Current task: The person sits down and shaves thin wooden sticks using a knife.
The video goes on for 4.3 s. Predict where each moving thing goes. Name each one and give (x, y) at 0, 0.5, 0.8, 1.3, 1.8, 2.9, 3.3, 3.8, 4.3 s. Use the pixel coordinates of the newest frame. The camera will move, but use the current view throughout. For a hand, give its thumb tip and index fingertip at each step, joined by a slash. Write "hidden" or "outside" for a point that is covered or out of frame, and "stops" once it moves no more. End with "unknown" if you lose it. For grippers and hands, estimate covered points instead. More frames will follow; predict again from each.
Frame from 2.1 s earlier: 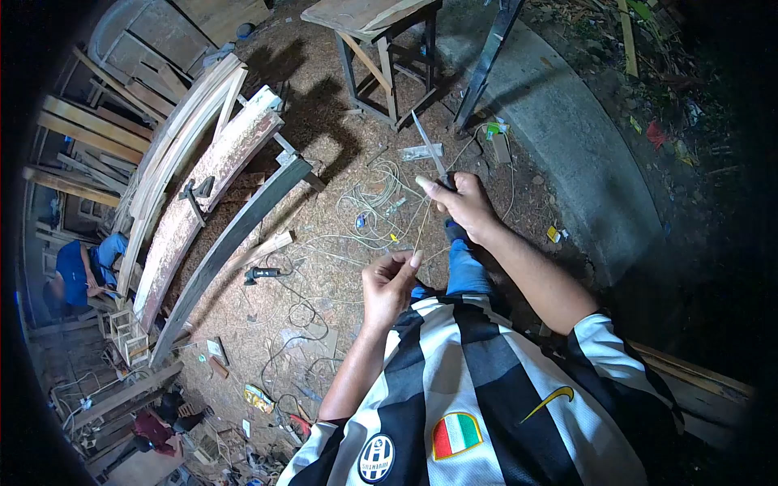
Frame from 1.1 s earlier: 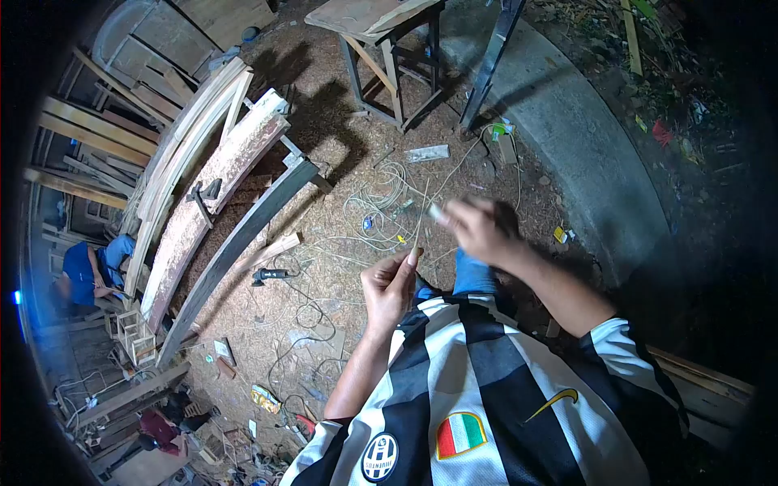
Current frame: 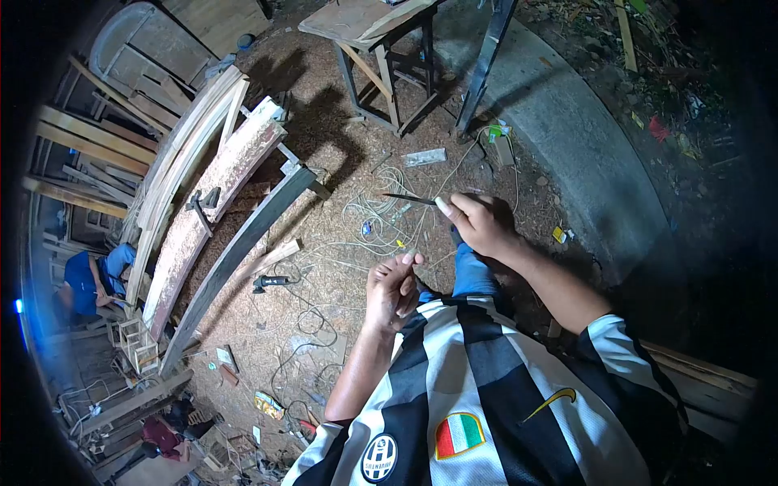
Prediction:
knife with dark handle: (428, 202) (424, 241) (422, 225) (391, 243) (372, 329) outside outside outside outside
thin wooden stick: (416, 241) (419, 249) (410, 258) (400, 277) (408, 365) outside outside outside outside
left hand: (406, 256)/(419, 261) (409, 259)/(423, 267) (399, 265)/(414, 268) (396, 295)/(408, 288) (420, 381)/(424, 376) outside outside outside outside
right hand: (443, 210)/(456, 214) (433, 237)/(445, 238) (430, 231)/(444, 233) (400, 249)/(417, 243) (381, 333)/(394, 318) outside outside outside outside

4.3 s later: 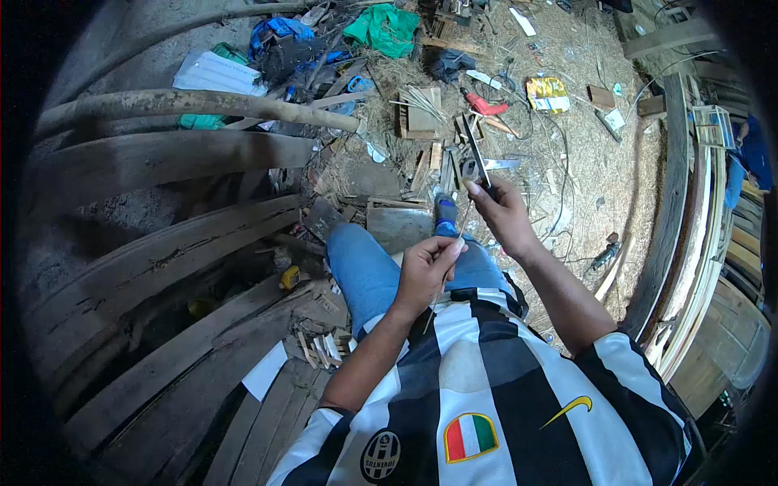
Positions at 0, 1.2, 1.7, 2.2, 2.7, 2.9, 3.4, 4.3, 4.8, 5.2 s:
knife with dark handle: (477, 156) (403, 123) hidden hidden hidden (382, 163) (387, 161) (413, 155) (420, 116) (436, 102)
thin wooden stick: (459, 241) (392, 146) (377, 169) hidden hidden hidden hidden (399, 156) (399, 139) (409, 124)
left hand: (457, 244)/(465, 250) (392, 149)/(395, 156) (379, 168)/(381, 174) (381, 174)/(385, 174) (385, 174)/(389, 177) (380, 172)/(384, 178) (380, 173)/(382, 174) (399, 156)/(403, 156) (399, 129)/(405, 127) (410, 119)/(416, 118)
right hand: (469, 187)/(470, 199) (399, 126)/(409, 132) (384, 165)/(389, 165) (387, 166)/(391, 166) (393, 160)/(394, 160) (390, 165)/(392, 166) (396, 168)/(396, 167) (415, 160)/(418, 156) (422, 124)/(426, 123) (436, 110)/(437, 109)

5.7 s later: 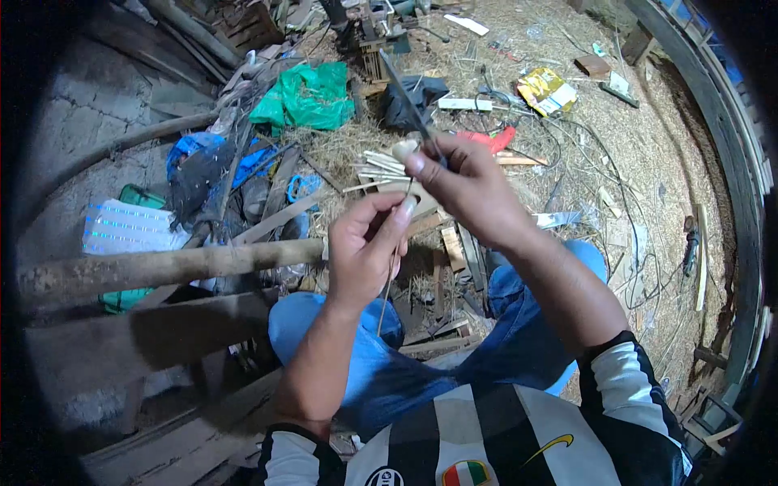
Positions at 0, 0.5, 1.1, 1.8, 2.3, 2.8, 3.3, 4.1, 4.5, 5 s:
knife with dark handle: (417, 117) (350, 181) (350, 181) (356, 185) (405, 123) (367, 181) (373, 173) (380, 171) (400, 130) (419, 131)
thin wooden stick: (399, 237) (360, 229) (356, 226) (356, 233) (367, 229) (367, 231) (370, 229) (371, 231) (371, 233) (378, 239)
left hand: (407, 209)/(413, 201) (356, 207)/(368, 191) (352, 211)/(359, 196) (355, 218)/(363, 197) (368, 210)/(372, 192) (368, 205)/(373, 187) (376, 212)/(376, 192) (378, 218)/(380, 201) (373, 214)/(378, 201) (383, 208)/(394, 200)
right hand: (404, 162)/(425, 179) (382, 192)/(404, 180) (389, 194)/(397, 176) (391, 196)/(405, 185) (433, 138)/(442, 137) (409, 191)/(420, 179) (412, 189)/(422, 177) (410, 184)/(423, 175) (418, 148)/(424, 155) (432, 136)/(433, 153)

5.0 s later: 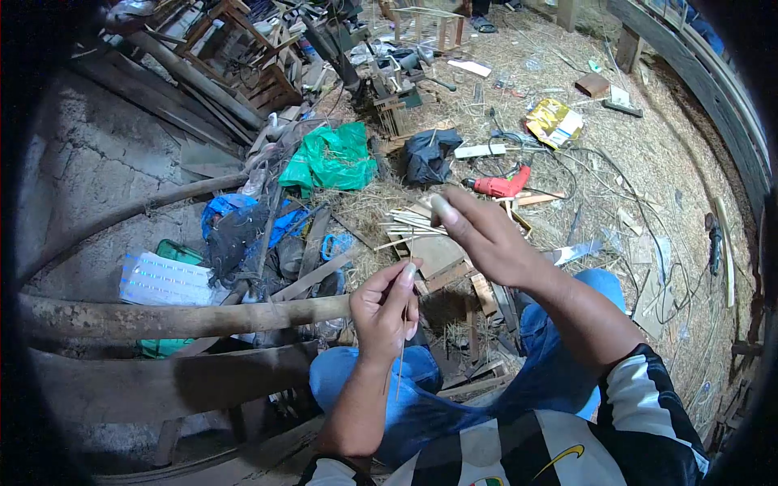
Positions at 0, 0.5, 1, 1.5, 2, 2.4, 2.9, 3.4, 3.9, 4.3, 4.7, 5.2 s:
knife with dark handle: (430, 204) (397, 255) (402, 252) (414, 234) (394, 259) (394, 265) (401, 244) (403, 239) (399, 248) (392, 260) stops
right hand: (441, 209)/(446, 220) (429, 262)/(440, 253) (430, 251)/(444, 243) (425, 241)/(427, 236) (422, 266)/(440, 255) (422, 262)/(439, 253) (428, 246)/(447, 241) (426, 245)/(445, 242) (421, 257)/(442, 250) (422, 252)/(444, 247) (421, 262)/(439, 255) (420, 261)/(437, 255)

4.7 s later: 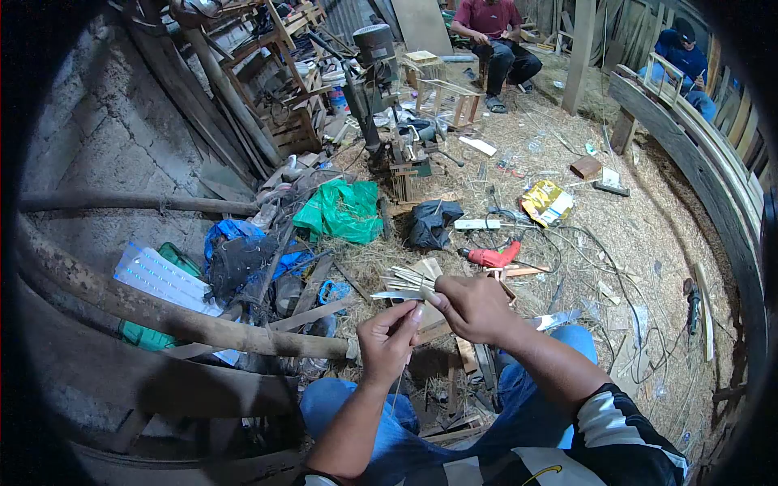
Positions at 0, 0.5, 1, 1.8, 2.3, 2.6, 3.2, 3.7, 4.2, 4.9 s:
knife with dark handle: (411, 294) (410, 295) (409, 298) (429, 259) (416, 288) (428, 265) (432, 273) (410, 297) (420, 287) (453, 237)
left hand: (417, 312)/(419, 302) (418, 313)/(421, 306) (418, 313)/(418, 302) (420, 313)/(420, 303) (420, 312)/(420, 303) (420, 312)/(419, 303) (421, 310)/(424, 300) (415, 311)/(421, 303) (417, 308)/(426, 304) (429, 314)/(434, 309)
right hand: (435, 295)/(447, 293) (433, 295)/(445, 294) (433, 299)/(447, 295) (446, 271)/(459, 272) (437, 291)/(451, 288) (439, 274)/(455, 277) (449, 274)/(456, 273) (432, 302)/(442, 297) (436, 293)/(448, 291) (440, 268)/(447, 281)

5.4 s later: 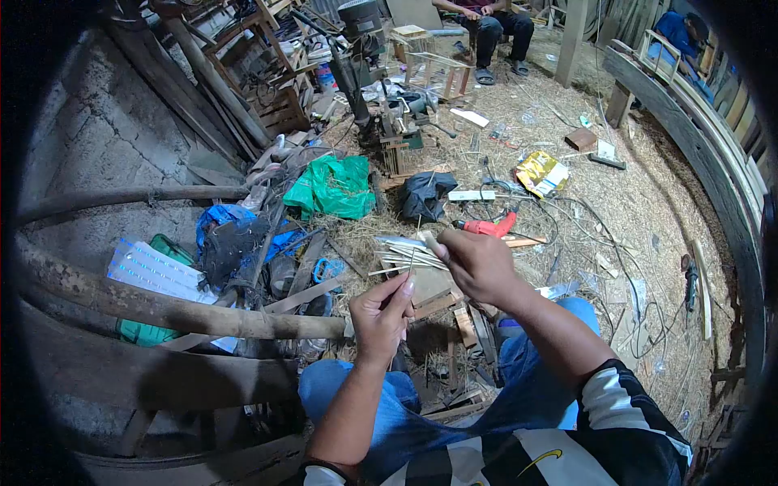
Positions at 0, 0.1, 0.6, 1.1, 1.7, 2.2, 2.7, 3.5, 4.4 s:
knife with dark handle: (417, 243) (414, 259) (428, 230) (425, 234) (415, 256) (423, 246) (451, 197) (426, 247) (424, 246)
left hand: (410, 285)/(412, 274) (413, 285)/(414, 274) (419, 287)/(419, 277) (424, 290)/(424, 279) (421, 287)/(422, 277) (417, 286)/(420, 275) (421, 287)/(427, 279) (408, 281)/(414, 275) (401, 279)/(417, 278)
right hand: (439, 258)/(447, 252) (437, 258)/(448, 253) (443, 244)/(453, 244) (446, 241)/(456, 240) (435, 258)/(446, 255) (437, 246)/(449, 248) (445, 221)/(446, 232) (439, 255)/(450, 251) (439, 253)/(446, 252)

